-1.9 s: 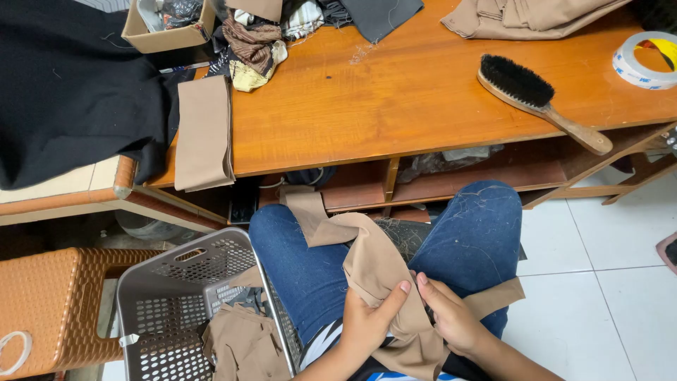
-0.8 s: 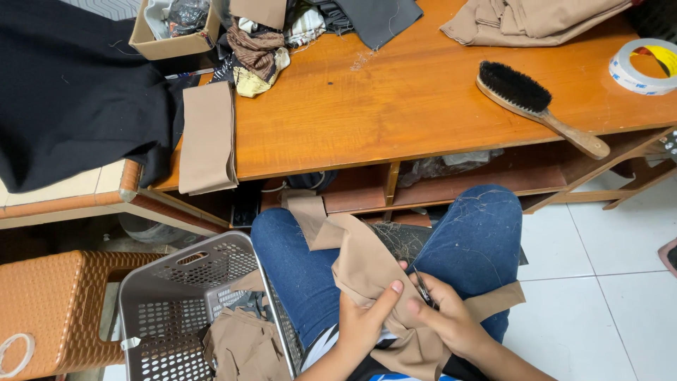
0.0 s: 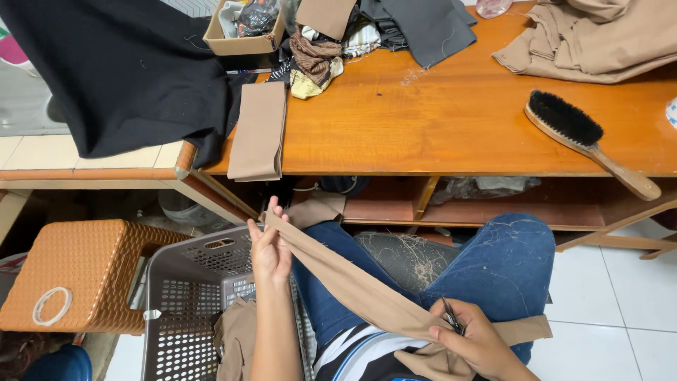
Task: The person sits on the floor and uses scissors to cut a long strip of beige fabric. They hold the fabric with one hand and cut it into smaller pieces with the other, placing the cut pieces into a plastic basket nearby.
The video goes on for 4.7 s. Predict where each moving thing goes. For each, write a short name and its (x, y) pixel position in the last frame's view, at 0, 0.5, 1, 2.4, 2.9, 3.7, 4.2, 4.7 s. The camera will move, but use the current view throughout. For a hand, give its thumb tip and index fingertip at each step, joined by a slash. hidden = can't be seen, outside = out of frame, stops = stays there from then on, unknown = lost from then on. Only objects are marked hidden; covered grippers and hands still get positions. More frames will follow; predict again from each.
long beige fabric strip: (365, 291) (354, 299) (253, 294) (433, 301) (428, 294) (396, 271) (400, 291) (413, 276)
small black thread snips: (452, 317) (459, 335) (453, 322) (471, 279) (463, 270) (489, 330) (554, 332) (662, 327)
left hand: (276, 222)/(247, 227) (271, 218)/(223, 216) (87, 282)/(24, 330) (410, 285)/(427, 277) (412, 290)/(415, 310) (398, 286)/(390, 243) (350, 253)/(357, 233) (263, 233)/(262, 224)
right hand: (430, 325)/(438, 331) (441, 353)/(455, 346) (440, 343)/(451, 337) (446, 292)/(429, 276) (436, 278)/(425, 274) (469, 349)/(484, 334) (504, 336)/(548, 337) (602, 331)/(642, 345)

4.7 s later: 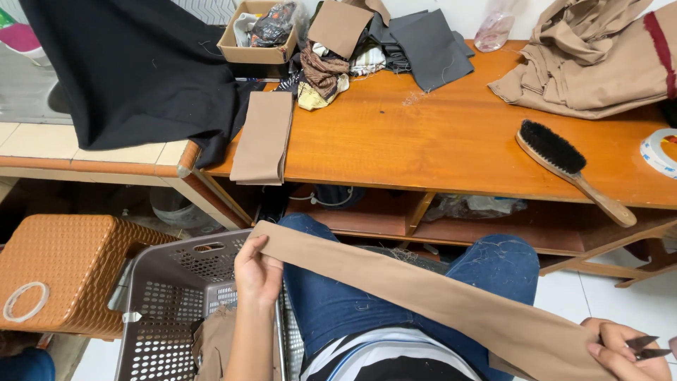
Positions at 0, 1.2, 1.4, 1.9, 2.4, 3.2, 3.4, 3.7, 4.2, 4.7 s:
long beige fabric strip: (413, 288) (413, 303) (416, 295) (418, 300) (391, 298) (396, 303) (394, 296) stops
small black thread snips: (645, 348) (580, 359) (588, 355) (543, 316) (513, 318) (466, 321) (464, 322) (451, 308) (462, 320) (425, 320)
left hand: (266, 237)/(265, 229) (370, 271)/(391, 271) (359, 250)/(378, 236) (402, 291)/(360, 232) (389, 293)/(373, 238) (388, 306)/(417, 281) (395, 297)/(408, 280) (412, 310)/(426, 300) (414, 312)/(414, 301) (415, 312)/(415, 298)
right hand: (589, 350)/(627, 365) (541, 364)/(576, 365) (550, 361)/(583, 365) (509, 299)/(541, 319) (418, 314)/(463, 312) (423, 318)/(460, 333) (423, 321)/(460, 335) (464, 298)/(446, 323) (471, 297)/(440, 303) (433, 312)/(420, 340)

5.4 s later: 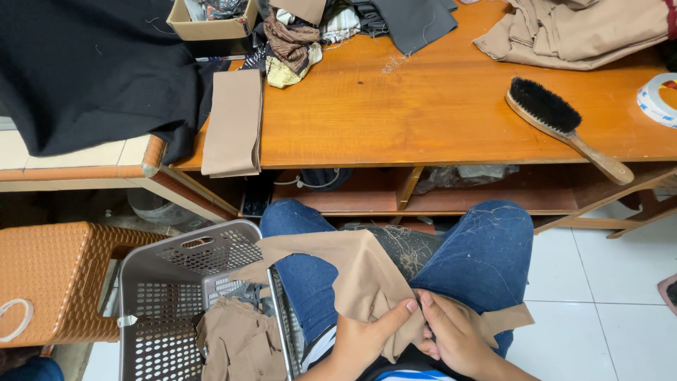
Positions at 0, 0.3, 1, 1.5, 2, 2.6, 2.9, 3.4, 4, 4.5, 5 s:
small black thread snips: (418, 302) (418, 301) (419, 299) (421, 299) (422, 298) (425, 301) (425, 301) hidden hidden (449, 272) (436, 289)
left hand: (410, 302)/(409, 291) (412, 304)/(409, 296) (415, 302)/(410, 294) (401, 289)/(401, 282) (410, 295)/(405, 278) (414, 298)/(408, 282) (415, 297)/(406, 279) (414, 296)/(408, 276) (415, 295)/(408, 273) (419, 302)/(409, 265) (416, 301)/(405, 260)
right hand: (423, 295)/(421, 324) (422, 294)/(423, 325) (425, 292)/(422, 323) (425, 288)/(419, 324) (425, 290)/(398, 303) (424, 286)/(416, 318) (424, 285)/(418, 320) (423, 283)/(411, 312) (424, 281)/(417, 309) (425, 271)/(419, 274) (444, 264)/(415, 276)

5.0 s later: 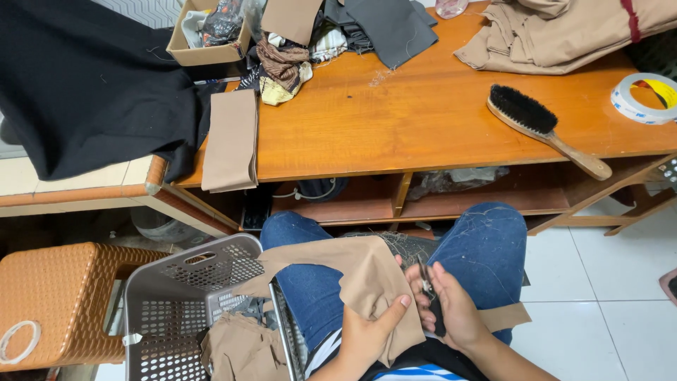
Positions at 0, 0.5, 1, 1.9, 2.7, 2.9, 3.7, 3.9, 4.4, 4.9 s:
long beige fabric strip: (379, 288) (382, 284) (378, 283) (383, 290) (389, 292) (389, 291) (388, 293) (388, 292) (391, 296) (393, 308)
small black thread snips: (428, 288) (427, 290) (428, 301) (437, 275) (442, 268) (440, 266) (424, 291) (422, 295) (427, 293) (428, 301)
left hand: (405, 297)/(394, 259) (407, 298)/(399, 260) (387, 287)/(381, 256) (403, 299)/(400, 287) (414, 308)/(415, 287) (417, 309)/(423, 302) (417, 309)/(417, 285) (415, 303)/(417, 286) (377, 292)/(377, 271) (362, 285)/(392, 286)
right hand: (434, 263)/(408, 276) (404, 295)/(404, 297) (405, 309)/(416, 313) (414, 278)/(413, 283) (420, 268)/(417, 275) (423, 268)/(413, 272) (435, 276)/(405, 276) (423, 283)/(410, 295) (403, 299)/(410, 300) (412, 313)/(422, 315)

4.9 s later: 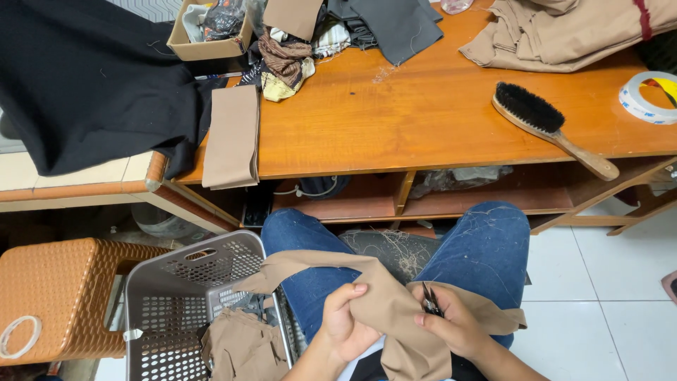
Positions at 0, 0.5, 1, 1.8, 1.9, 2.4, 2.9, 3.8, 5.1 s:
long beige fabric strip: (396, 309) (398, 311) (405, 317) (402, 327) (402, 328) (402, 328) stops
left hand: (365, 286)/(395, 286) (383, 290)/(366, 243) (397, 294)/(354, 241) (396, 295)/(353, 309) (397, 295)/(354, 311) (397, 296)/(357, 310) (397, 296)/(357, 312) (397, 295)/(362, 310) (403, 301)/(371, 245)
right hand: (414, 314)/(425, 316) (417, 308)/(426, 313) (433, 299)/(410, 295) (418, 296)/(413, 317) (419, 298)/(407, 311) (419, 298)/(408, 313) (422, 304)/(409, 296) (417, 298)/(403, 307) (418, 295)/(403, 301)

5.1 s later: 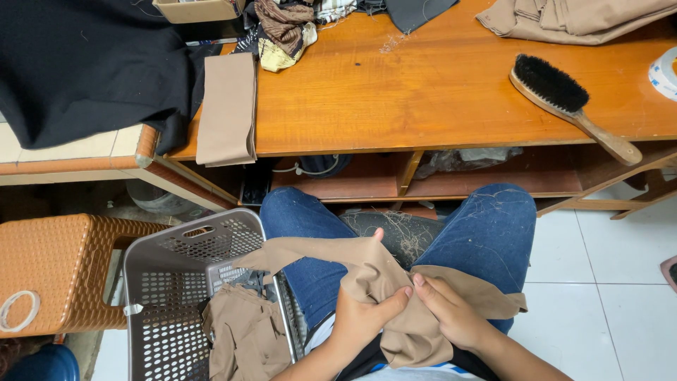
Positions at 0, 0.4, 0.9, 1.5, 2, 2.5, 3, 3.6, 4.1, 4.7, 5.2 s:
long beige fabric strip: (410, 320) (411, 319) (415, 322) (415, 322) (400, 305) (377, 280) (361, 275) (351, 283) (356, 219) stops
small black thread snips: hidden hidden hidden hidden (431, 287) (426, 282) (419, 279) (421, 280) (408, 254) (404, 244) (408, 253)
left hand: (407, 289)/(375, 229) (409, 289)/(375, 229) (414, 293)/(381, 233) (416, 293)/(382, 232) (380, 266)/(383, 235) (327, 248)/(315, 208) (211, 238)/(211, 228) (197, 178)/(200, 154) outside/(273, 32) (291, 74)/(248, 40) (379, 246)/(383, 235)
right hand: (422, 280)/(405, 285) (417, 275)/(417, 304) (419, 274)/(412, 296) (416, 271)/(398, 294) (411, 292)/(415, 299) (408, 292)/(425, 298) (405, 292)/(409, 305) (414, 295)/(395, 281) (387, 258)/(383, 248) (383, 249)/(381, 249) (385, 258)/(379, 254)

